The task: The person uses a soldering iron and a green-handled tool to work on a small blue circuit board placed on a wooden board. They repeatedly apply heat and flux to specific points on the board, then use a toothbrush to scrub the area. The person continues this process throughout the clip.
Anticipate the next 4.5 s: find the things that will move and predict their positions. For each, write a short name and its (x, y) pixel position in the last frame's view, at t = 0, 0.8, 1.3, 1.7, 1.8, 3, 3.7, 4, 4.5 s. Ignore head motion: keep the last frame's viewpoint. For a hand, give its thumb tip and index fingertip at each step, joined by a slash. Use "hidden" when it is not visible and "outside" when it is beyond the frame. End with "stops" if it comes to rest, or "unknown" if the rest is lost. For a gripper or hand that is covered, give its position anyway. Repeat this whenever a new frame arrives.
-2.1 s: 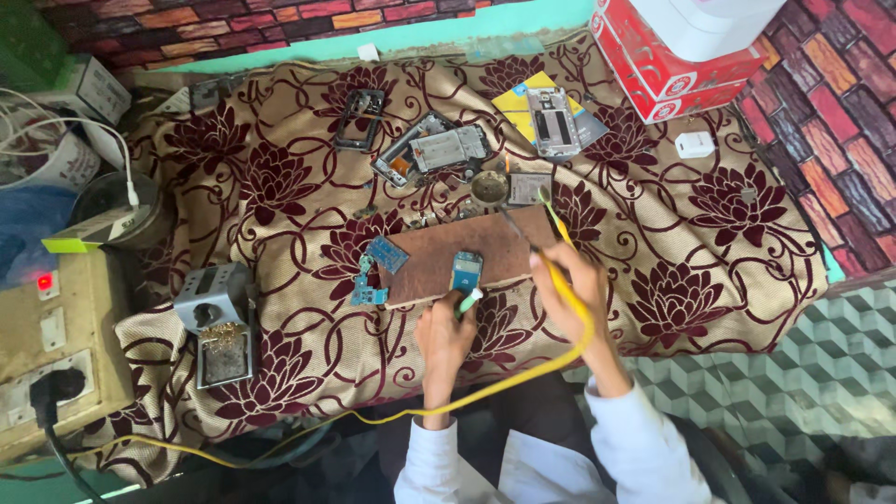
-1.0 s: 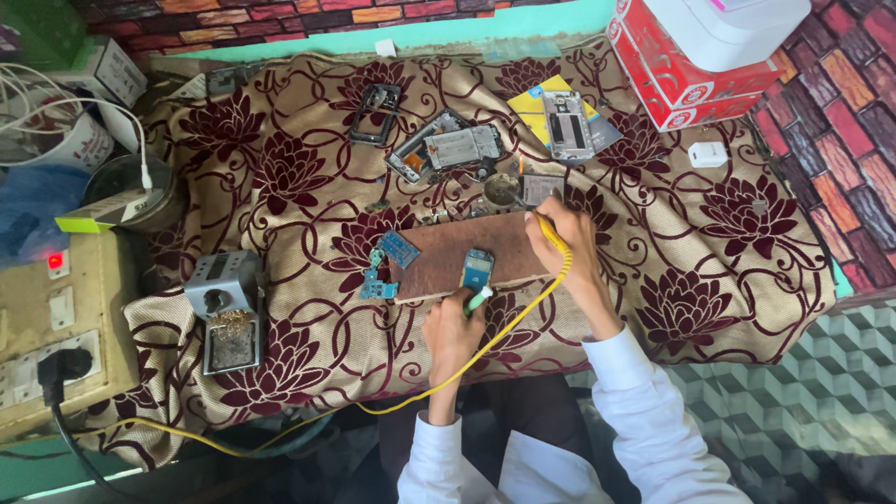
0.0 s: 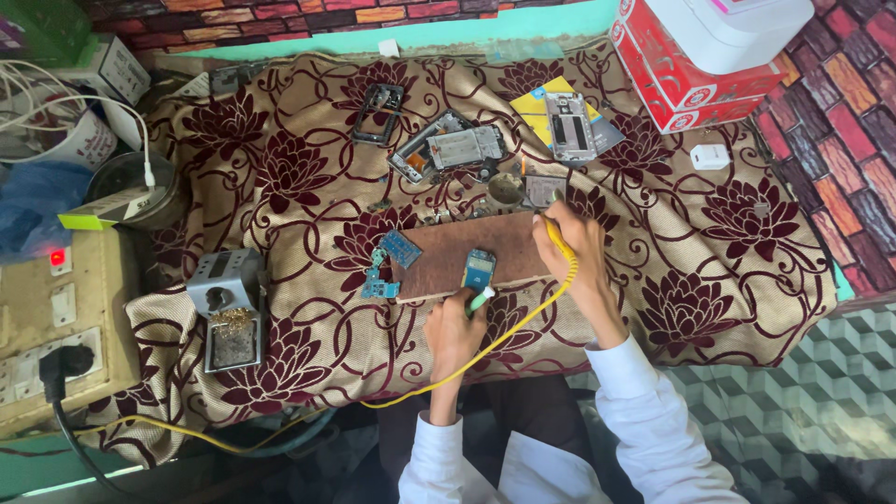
yellow soldering iron: (554, 235) (565, 322) (565, 326) (560, 328) (557, 328) (550, 333) (566, 328) (558, 322) (564, 320)
right hand: (541, 219)/(548, 228) (546, 307)/(552, 311) (544, 308)/(547, 312) (539, 311)/(546, 319) (536, 308)/(543, 322) (534, 320)/(542, 319) (547, 312)/(555, 326) (536, 316)/(545, 319) (543, 308)/(552, 320)

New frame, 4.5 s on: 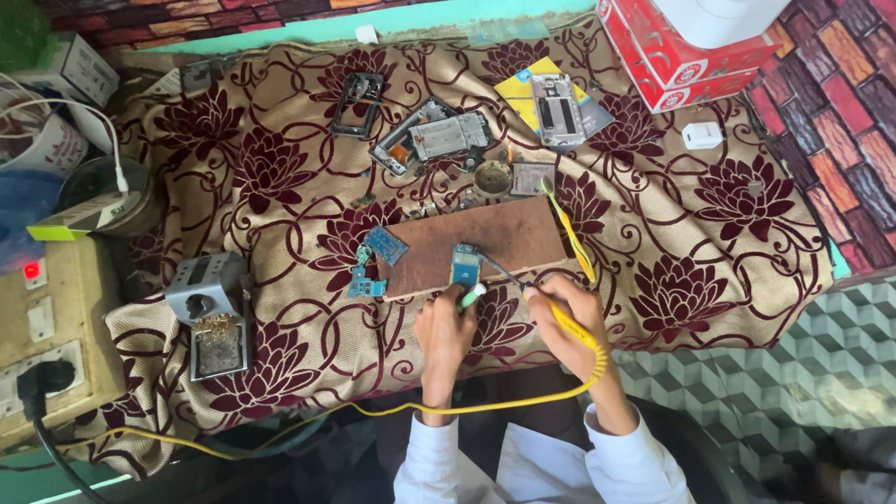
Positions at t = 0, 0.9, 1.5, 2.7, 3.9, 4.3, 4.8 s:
yellow soldering iron: (553, 309) (557, 300) (574, 282) (578, 265) (563, 216) (567, 212) (571, 257)
right hand: (530, 298)/(540, 310) (535, 302)/(541, 292) (558, 271)/(557, 286) (560, 257)/(564, 275) (536, 226)/(550, 234) (545, 224)/(553, 229) (546, 252)/(559, 268)

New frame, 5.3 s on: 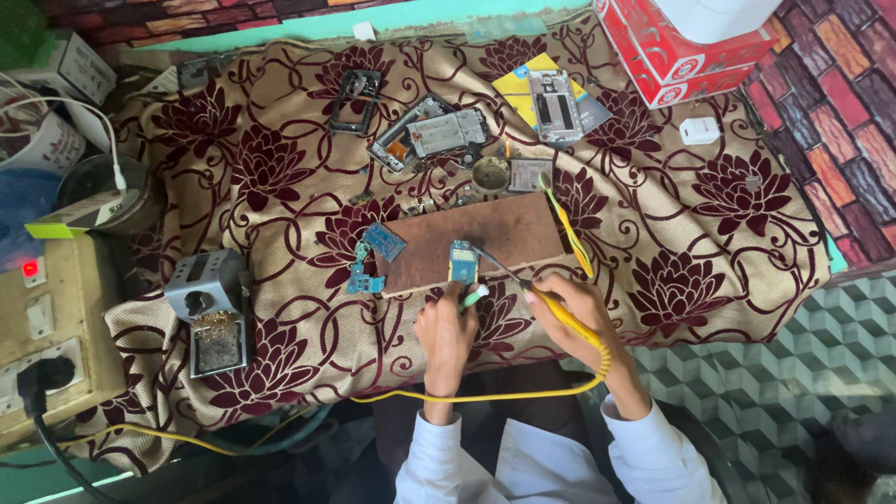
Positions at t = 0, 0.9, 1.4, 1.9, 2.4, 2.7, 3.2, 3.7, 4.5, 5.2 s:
yellow soldering iron: (552, 304) (553, 318) (550, 319) (453, 332) (219, 374) (177, 387) (201, 357) (204, 338) stops
yellow toothbrush: (568, 228) (568, 228) (568, 228) (568, 228) (568, 228) (568, 228) (568, 228) (568, 228) (561, 232) (513, 283)
left hand: (472, 293)/(460, 286) (471, 290)/(458, 288) (471, 290)/(458, 290) (473, 297)/(464, 304) (473, 283)/(460, 282) (475, 283)/(462, 283) (475, 282)/(462, 283) (474, 288)/(460, 289) (469, 291)/(457, 282) (473, 295)/(461, 288)
right hand: (530, 299)/(541, 295) (535, 305)/(537, 306) (532, 304)/(535, 306) (420, 312)/(428, 306) (195, 362)/(206, 359) (160, 393)/(135, 351) (219, 347)/(180, 313) (360, 295)/(349, 283) (567, 240)/(568, 232) (524, 290)/(521, 281)

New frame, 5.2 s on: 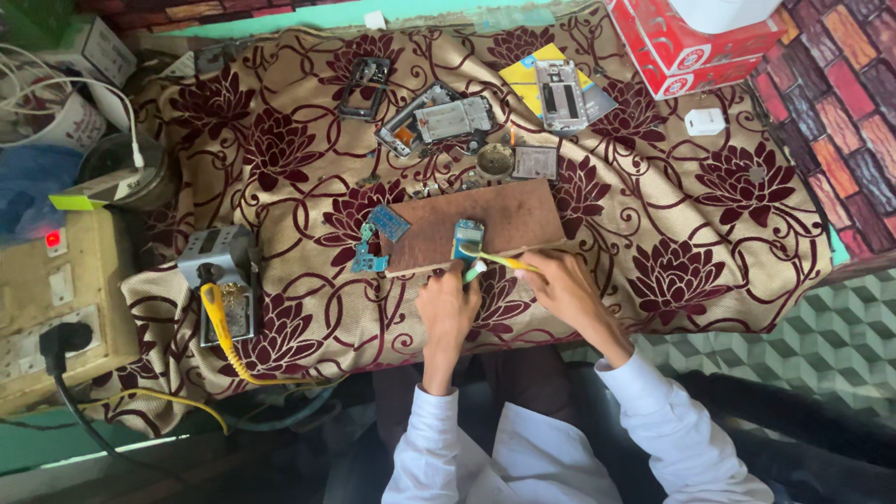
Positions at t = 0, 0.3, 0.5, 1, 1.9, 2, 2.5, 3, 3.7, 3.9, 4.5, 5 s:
yellow toothbrush: (512, 263) (527, 229) (517, 242) (524, 235) (518, 252) (540, 228) (526, 242) (516, 254) (525, 242) (533, 238) (529, 237) (546, 228)
right hand: (522, 270)/(520, 262) (545, 257)/(541, 243) (543, 254)/(533, 247) (535, 261)/(534, 245) (537, 269)/(533, 255) (546, 256)/(546, 246) (541, 264)/(533, 248) (533, 259)/(535, 258) (545, 257)/(524, 225) (553, 265)/(529, 221) (544, 262)/(527, 226) (564, 250)/(546, 215)

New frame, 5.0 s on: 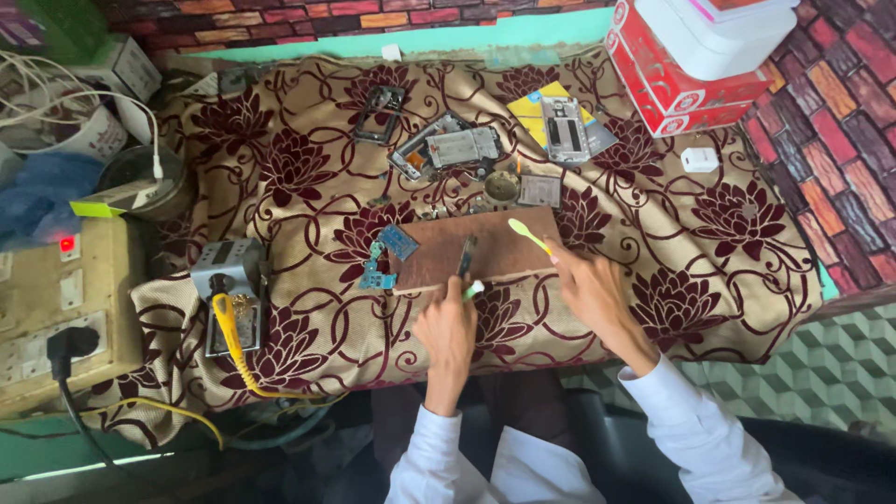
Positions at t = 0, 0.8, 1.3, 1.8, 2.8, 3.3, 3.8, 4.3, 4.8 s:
green-handled screwdriver: (472, 291) (484, 307) (482, 310) (475, 307) (451, 287) (443, 285) (442, 282) (443, 285) (435, 294)
long blue circuit board: (466, 258) (490, 268) (490, 268) (483, 259) (422, 247) (412, 252) (421, 237) stops
yellow toothbrush: (549, 252) (553, 263) (553, 263) (596, 250) stops
small rectangular blue circuit board: (399, 242) (399, 242) (399, 242) (399, 242) (399, 242) (396, 218) (467, 230) (480, 270) (482, 268)
tiny green circuit board piece: (377, 249) (377, 249) (377, 249) (377, 249) (377, 249) (376, 227) (391, 237) stops
left hand: (465, 288)/(458, 291) (482, 292)/(476, 267) (485, 292)/(473, 267) (463, 302)/(463, 280) (442, 280)/(433, 267) (434, 270)/(423, 260) (439, 270)/(417, 249) (435, 271)/(422, 251) (446, 273)/(449, 250)
right hand: (565, 274)/(548, 240) (575, 292)/(552, 268) (572, 281)/(560, 269) (607, 264)/(600, 255) (425, 234)/(421, 218) (384, 223)/(372, 208) (474, 246)/(462, 240) (490, 297)/(490, 285) (472, 327)/(474, 307)

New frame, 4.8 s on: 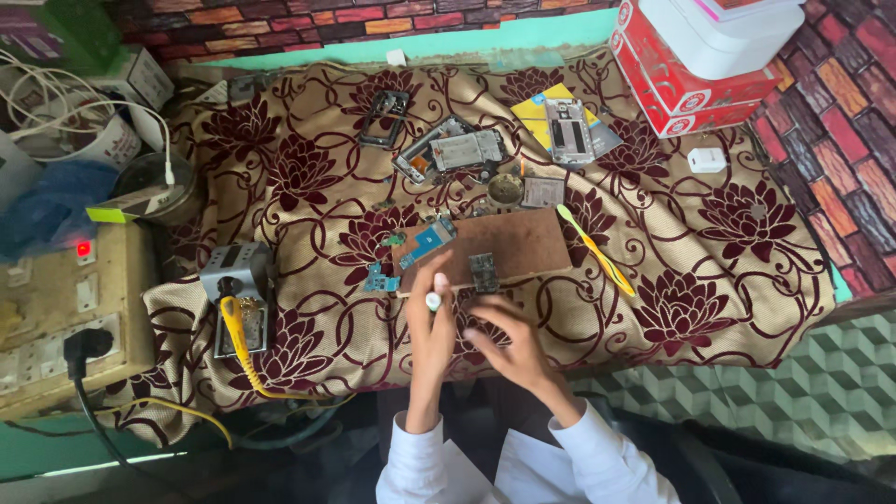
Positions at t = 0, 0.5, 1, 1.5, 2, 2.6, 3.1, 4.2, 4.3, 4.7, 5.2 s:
yellow soldering iron: (231, 318) (231, 318) (231, 318) (231, 318) (231, 318) (231, 318) (231, 318) (237, 330) (235, 333) (258, 333) (278, 327)
green-handled screwdriver: (434, 301) (455, 281) (536, 268) (541, 285) (543, 287) (542, 287) (531, 236) (519, 247) stops
left hand: (444, 280)/(448, 257) (448, 273)/(465, 252) (489, 282)/(491, 256) (495, 286)/(467, 257) (468, 282)/(469, 268) (479, 282)/(471, 260) stops
right hand: (472, 334)/(473, 313) (470, 321)/(468, 299) (519, 287)/(521, 281) (526, 290)/(526, 273) (527, 284)/(526, 280) (529, 285)/(525, 281) (537, 247)/(532, 235) (256, 310)/(215, 302) (247, 319)/(220, 306) (254, 329)/(240, 312) (252, 323)/(262, 314)

